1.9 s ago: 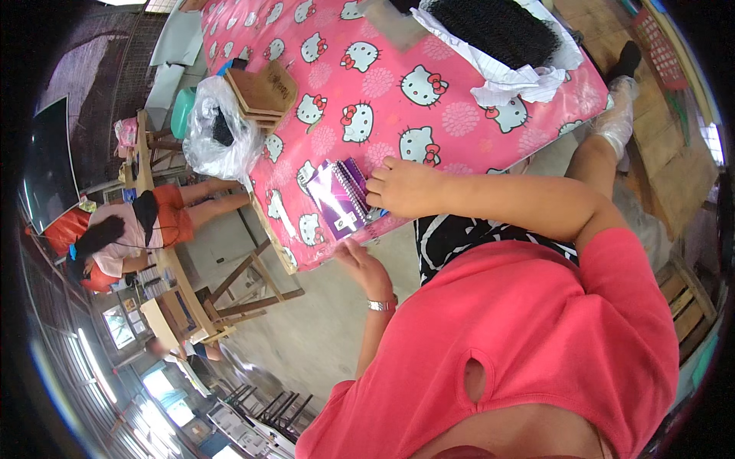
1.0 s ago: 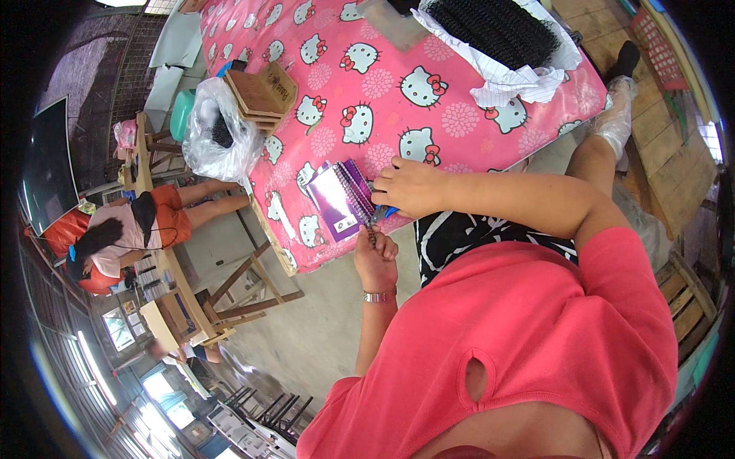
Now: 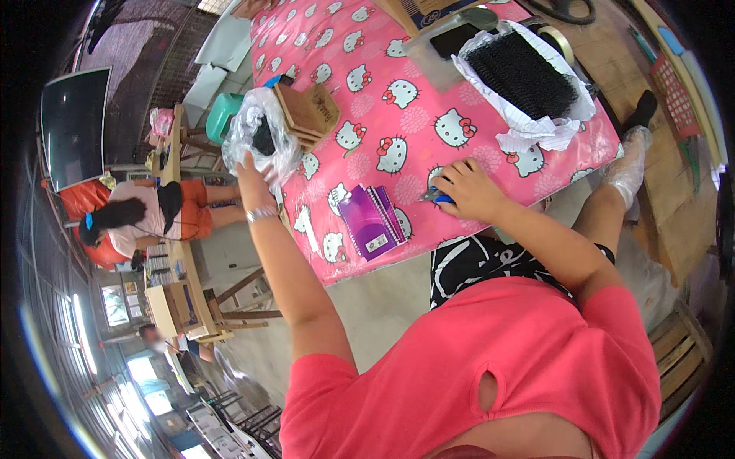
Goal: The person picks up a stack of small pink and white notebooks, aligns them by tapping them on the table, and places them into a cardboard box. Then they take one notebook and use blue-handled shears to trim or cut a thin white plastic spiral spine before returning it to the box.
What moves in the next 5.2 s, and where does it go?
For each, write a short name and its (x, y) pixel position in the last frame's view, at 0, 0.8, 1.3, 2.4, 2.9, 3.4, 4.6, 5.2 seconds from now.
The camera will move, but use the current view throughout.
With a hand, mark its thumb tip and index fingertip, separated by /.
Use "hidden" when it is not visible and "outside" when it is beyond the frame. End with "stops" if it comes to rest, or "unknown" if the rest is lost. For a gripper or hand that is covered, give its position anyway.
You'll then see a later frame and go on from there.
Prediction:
blue-handled cutters: (438, 196) (442, 196) (442, 195) (420, 229) (417, 230) (418, 232) (451, 176) (472, 154)
left hand: (248, 153)/(241, 160) (362, 225)/(343, 223) (331, 229)/(335, 218) (397, 246)/(407, 247) (395, 246)/(404, 251) (394, 245)/(403, 251) (255, 165)/(256, 161) (360, 218)/(353, 207)
right hand: (444, 204)/(439, 184) (445, 205)/(440, 184) (447, 204)/(441, 183) (431, 235)/(419, 218) (425, 232)/(414, 216) (426, 238)/(425, 219) (458, 183)/(451, 156) (391, 221)/(390, 223)

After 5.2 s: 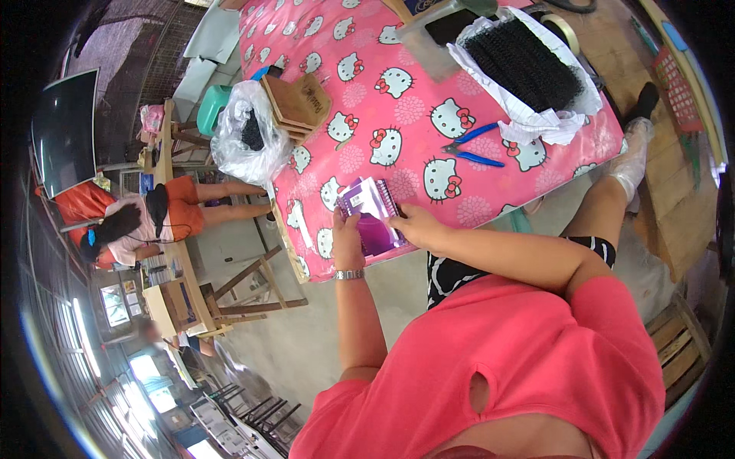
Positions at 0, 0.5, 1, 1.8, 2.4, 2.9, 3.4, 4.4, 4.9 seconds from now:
stack of purple spiral notebooks: (372, 217) (373, 201) (386, 207) (396, 208) stops
left hand: (353, 214)/(346, 202) (368, 233)/(345, 196) (386, 232)/(364, 191) (403, 229)/(399, 211) (402, 230)/(397, 211) (399, 229)/(395, 211) (402, 229)/(397, 208) (402, 228)/(400, 214) (401, 229)/(383, 202)
right hand: (385, 218)/(384, 218) (401, 221)/(395, 174) (400, 229)/(391, 178) (416, 229)/(404, 173) (420, 246)/(410, 219) (415, 244)/(411, 218) (413, 232)/(414, 208) (408, 230)/(405, 179) (405, 218)/(415, 201)

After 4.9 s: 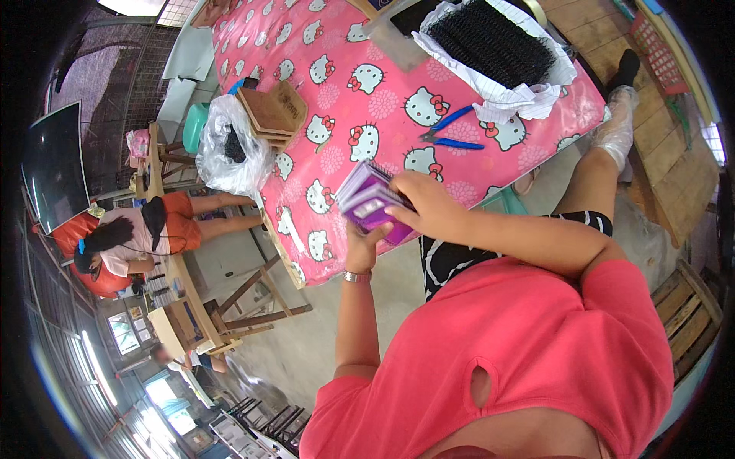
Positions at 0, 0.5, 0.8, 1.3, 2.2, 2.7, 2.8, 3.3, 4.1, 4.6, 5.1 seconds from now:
stack of purple spiral notebooks: (374, 203) (393, 215) (391, 190) (373, 196) (378, 208) (385, 201) (377, 200) (269, 211) (272, 203) (271, 202) (278, 196)
left hand: (389, 223)/(369, 198) (369, 206)/(373, 202) (366, 194)/(383, 192) (390, 221)/(370, 195) (382, 230)/(344, 191) (397, 216)/(370, 186) (384, 213)/(352, 190) (249, 222)/(260, 200) (255, 214)/(269, 200) (250, 219)/(269, 204) (284, 238)/(281, 239)
right hand: (389, 211)/(398, 193) (390, 207)/(383, 192) (401, 193)/(391, 154) (392, 223)/(374, 159) (407, 220)/(386, 182) (406, 221)/(385, 178) (408, 219)/(383, 170) (409, 216)/(382, 170) (408, 215)/(383, 169) (406, 212)/(381, 168) (409, 193)/(391, 155)

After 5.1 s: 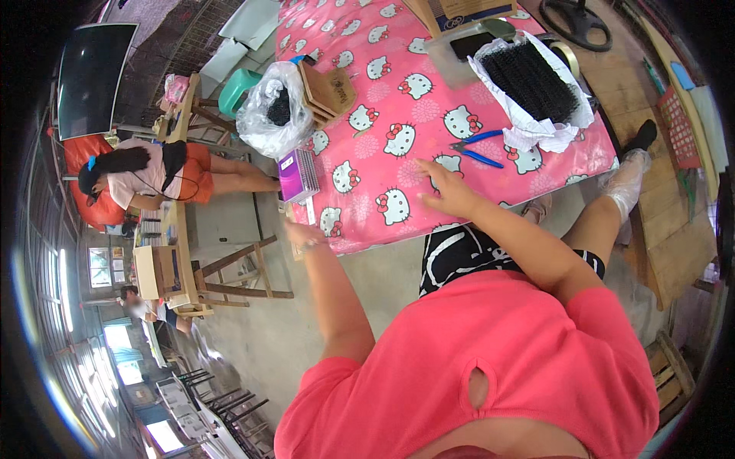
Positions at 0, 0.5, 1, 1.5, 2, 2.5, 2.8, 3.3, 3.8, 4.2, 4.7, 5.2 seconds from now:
stack of purple spiral notebooks: (297, 176) (297, 176) (297, 177) (292, 191) stops
stack of pink notebooks: hidden hidden hidden hidden outside outside outside outside outside outside outside (441, 58)
left hand: (292, 217)/(287, 219) (307, 186)/(281, 195) (268, 181)/(289, 182) (279, 202)/(287, 201) (348, 203)/(327, 200) (420, 178)/(395, 170) (434, 171)/(409, 163) (431, 175)/(407, 168) (423, 179)/(399, 174) (425, 180)/(401, 174) (430, 177)/(405, 169) (409, 170)/(405, 162)
right hand: (422, 198)/(415, 159) (424, 195)/(417, 163) (314, 191)/(327, 176) (294, 198)/(306, 202) (363, 205)/(361, 199) outside outside outside outside outside outside (473, 69)/(460, 65)

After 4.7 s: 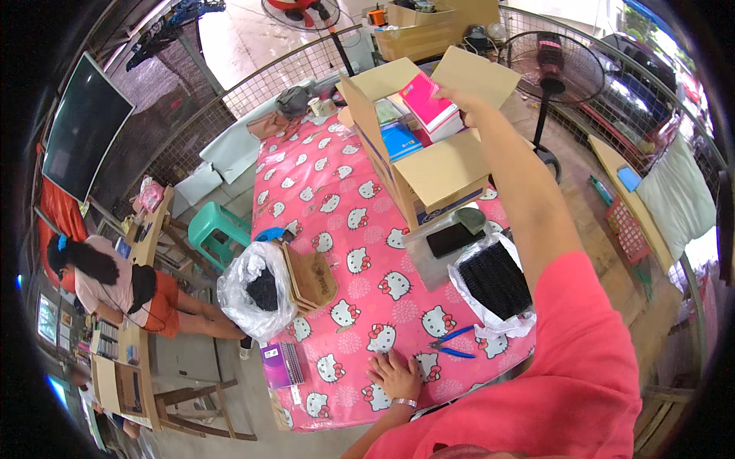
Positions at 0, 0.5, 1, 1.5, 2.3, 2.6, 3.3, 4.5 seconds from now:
stack of pink notebooks: (428, 102) (462, 343) (405, 403) (398, 392) (422, 397) (442, 384) (464, 382) (464, 382)
single pink notebook: hidden hidden hidden hidden hidden (428, 379) (440, 376) (452, 388)
left hand: (412, 358)/(389, 351) (397, 358)/(390, 346) (406, 397)/(387, 372) (409, 394)/(405, 377) (412, 390)/(422, 384) (432, 384)/(447, 381) (429, 372)/(430, 360) (442, 394)/(445, 387)
right hand: (431, 97)/(431, 97) (470, 305)/(457, 293) (411, 403)/(409, 371) (403, 398)/(407, 366) (420, 387)/(421, 374) (438, 350)/(443, 336) (476, 275)/(478, 267) (471, 389)/(459, 380)

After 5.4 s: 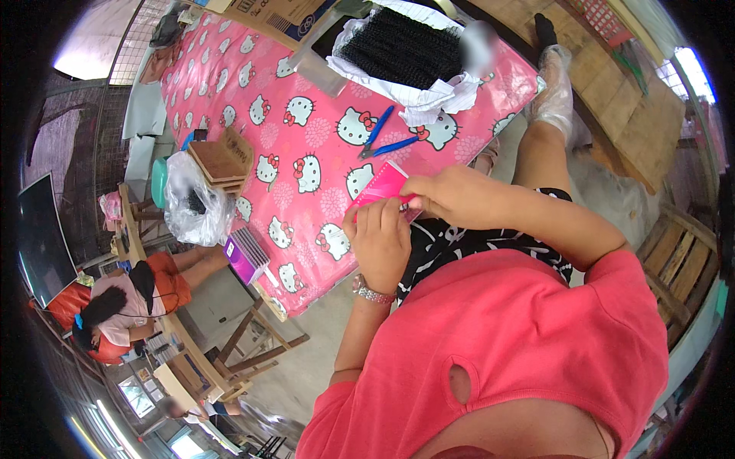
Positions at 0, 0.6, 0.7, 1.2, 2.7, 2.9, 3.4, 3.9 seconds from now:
single pink notebook: (397, 205) (391, 210) (387, 211) (385, 210) (362, 218) (354, 210) (359, 211) (366, 203)
black spiral coil: (404, 207) (401, 207) (393, 209) (387, 211) (357, 223) (357, 224) (357, 225) (363, 201)
left hand: (401, 214)/(397, 199) (398, 219)/(383, 209) (386, 219)/(371, 212) (390, 217)/(375, 209) (364, 230)/(352, 217) (365, 229)/(356, 218) (367, 228)/(358, 218) (355, 225)/(345, 221)
right hand: (423, 214)/(412, 193) (415, 213)/(411, 197) (410, 222)/(408, 203) (412, 221)/(410, 205) (383, 223)/(389, 222) (382, 234)/(386, 232) (383, 232)/(388, 225) (362, 184)/(368, 178)

